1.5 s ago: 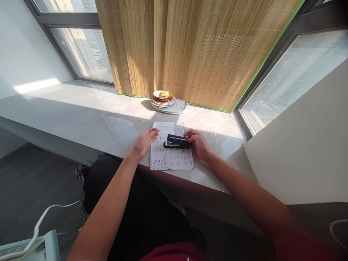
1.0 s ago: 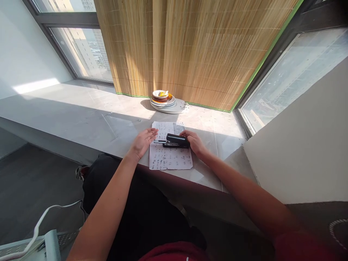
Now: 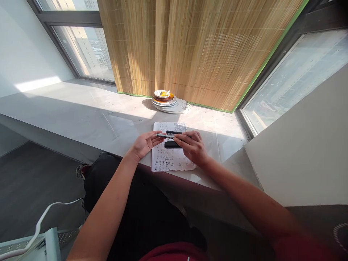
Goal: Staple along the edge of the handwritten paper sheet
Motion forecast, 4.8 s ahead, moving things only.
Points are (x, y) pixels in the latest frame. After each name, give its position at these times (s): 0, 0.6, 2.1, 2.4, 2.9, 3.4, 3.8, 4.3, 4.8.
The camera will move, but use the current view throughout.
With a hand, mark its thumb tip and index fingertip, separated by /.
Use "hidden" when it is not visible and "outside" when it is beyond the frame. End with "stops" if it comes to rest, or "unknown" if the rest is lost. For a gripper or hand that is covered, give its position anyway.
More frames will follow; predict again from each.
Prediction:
left hand: (156, 133)/(162, 132) (159, 136)/(164, 135) (160, 127)/(162, 123) (144, 123)/(146, 118) (145, 122)/(145, 123) (155, 122)/(154, 121) (157, 127)/(157, 124) (159, 126)/(159, 126) (165, 136)/(165, 136)
right hand: (182, 142)/(171, 140) (181, 141)/(172, 142) (182, 137)/(179, 133) (199, 128)/(196, 128) (198, 132)/(193, 128) (195, 132)/(189, 128) (187, 133)/(181, 128) (185, 134)/(180, 130) (179, 137)/(177, 132)

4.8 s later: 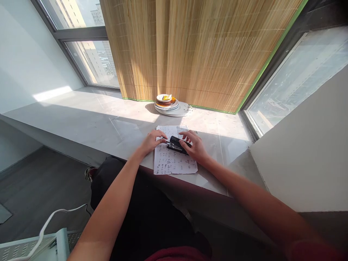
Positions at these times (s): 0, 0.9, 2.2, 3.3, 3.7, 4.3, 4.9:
black stapler with orange button: (179, 145) (179, 144) (174, 158) (154, 148) stops
handwritten paper sheet: (175, 150) (175, 150) (181, 163) (166, 148) (162, 148) (179, 152) (178, 152)
left hand: (168, 139)/(167, 139) (166, 145)/(167, 143) (157, 135)/(160, 134) (141, 124)/(140, 123) (140, 125)/(139, 124) (160, 141)/(164, 137) (159, 140)/(164, 137)
right hand: (181, 140)/(179, 135) (177, 147)/(176, 140) (174, 162)/(175, 158) (154, 130)/(158, 123) (153, 130)/(158, 122) (170, 132)/(168, 125) (188, 144)/(187, 131)

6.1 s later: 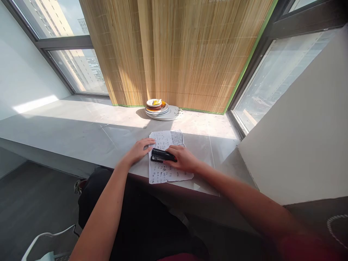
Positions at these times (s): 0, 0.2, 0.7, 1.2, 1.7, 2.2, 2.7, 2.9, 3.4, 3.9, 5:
black stapler with orange button: (164, 156) (165, 156) (165, 156) (165, 156) (165, 156) (169, 146) (168, 148) (169, 147) (168, 148) (163, 157) (165, 157)
left hand: (153, 147)/(157, 144) (153, 147)/(157, 144) (150, 145)/(156, 144) (148, 145)/(156, 144) (147, 145)/(154, 145) (145, 136)/(149, 136) (150, 140)/(155, 141) (152, 141)/(156, 142) (144, 134)/(145, 134) (158, 144)/(156, 134) (145, 128)/(147, 123)
right hand: (166, 158)/(166, 155) (191, 128)/(184, 138) (184, 139)/(178, 150) (176, 152)/(184, 161) (170, 154)/(172, 154) (172, 151)/(166, 146) (168, 154)/(161, 154) (169, 154)/(161, 153) (168, 153)/(164, 144) (163, 158)/(155, 145) (188, 135)/(186, 135)

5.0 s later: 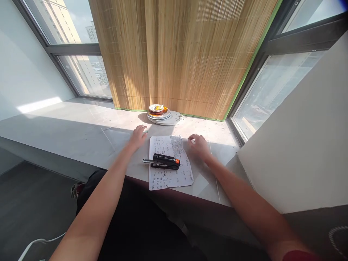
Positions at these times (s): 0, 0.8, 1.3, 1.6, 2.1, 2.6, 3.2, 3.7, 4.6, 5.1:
black stapler with orange button: (165, 162) (165, 162) (165, 162) (165, 161) (164, 160) (169, 150) (171, 149) (171, 149) (170, 149) (178, 145)
left hand: (147, 132)/(148, 128) (144, 133)/(144, 134) (148, 141)/(146, 139) (151, 143)/(148, 137) (154, 143)/(152, 139) (153, 142)/(151, 139) (156, 146)/(153, 141) (159, 147)/(159, 146) (163, 151)/(162, 148) (158, 149)/(159, 149)
right hand: (188, 140)/(186, 140) (192, 140)/(187, 138) (187, 137)/(182, 138) (168, 162)/(163, 151) (166, 165)/(161, 157) (170, 154)/(168, 146) (172, 153)/(170, 145) (172, 153)/(170, 146) (172, 152)/(170, 146) (177, 147)/(177, 142)

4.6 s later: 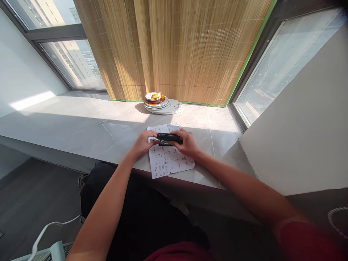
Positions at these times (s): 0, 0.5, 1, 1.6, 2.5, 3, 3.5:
black stapler with orange button: (170, 139) (177, 135) (170, 144) (197, 129) (181, 139) (177, 140) (177, 140)
handwritten paper sheet: (170, 151) (170, 151) (170, 151) (167, 150) (159, 153) stops
left hand: (162, 141)/(161, 138) (156, 138)/(157, 138) (162, 145)/(159, 141) (159, 145)/(162, 140) (160, 154)/(178, 149) stops
right hand: (170, 142)/(168, 135) (176, 136)/(175, 131) (170, 146)/(168, 138) (194, 130)/(195, 126) (179, 141)/(171, 134) (176, 141)/(165, 136) (176, 142)/(165, 137)

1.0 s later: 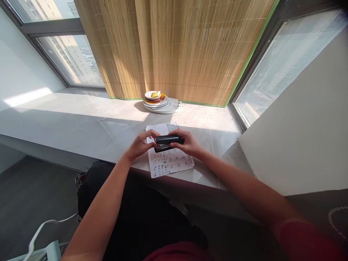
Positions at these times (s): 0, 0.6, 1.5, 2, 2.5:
black stapler with orange button: (169, 143) (196, 128) (179, 139) (175, 140) (174, 140)
handwritten paper sheet: (169, 151) (166, 149) (158, 152) stops
left hand: (161, 144)/(158, 140) (159, 144)/(162, 139) (159, 153)/(177, 148) stops
right hand: (169, 145)/(167, 137) (193, 129)/(195, 125) (179, 141)/(170, 133) (176, 140)/(164, 135) (176, 141)/(164, 136)

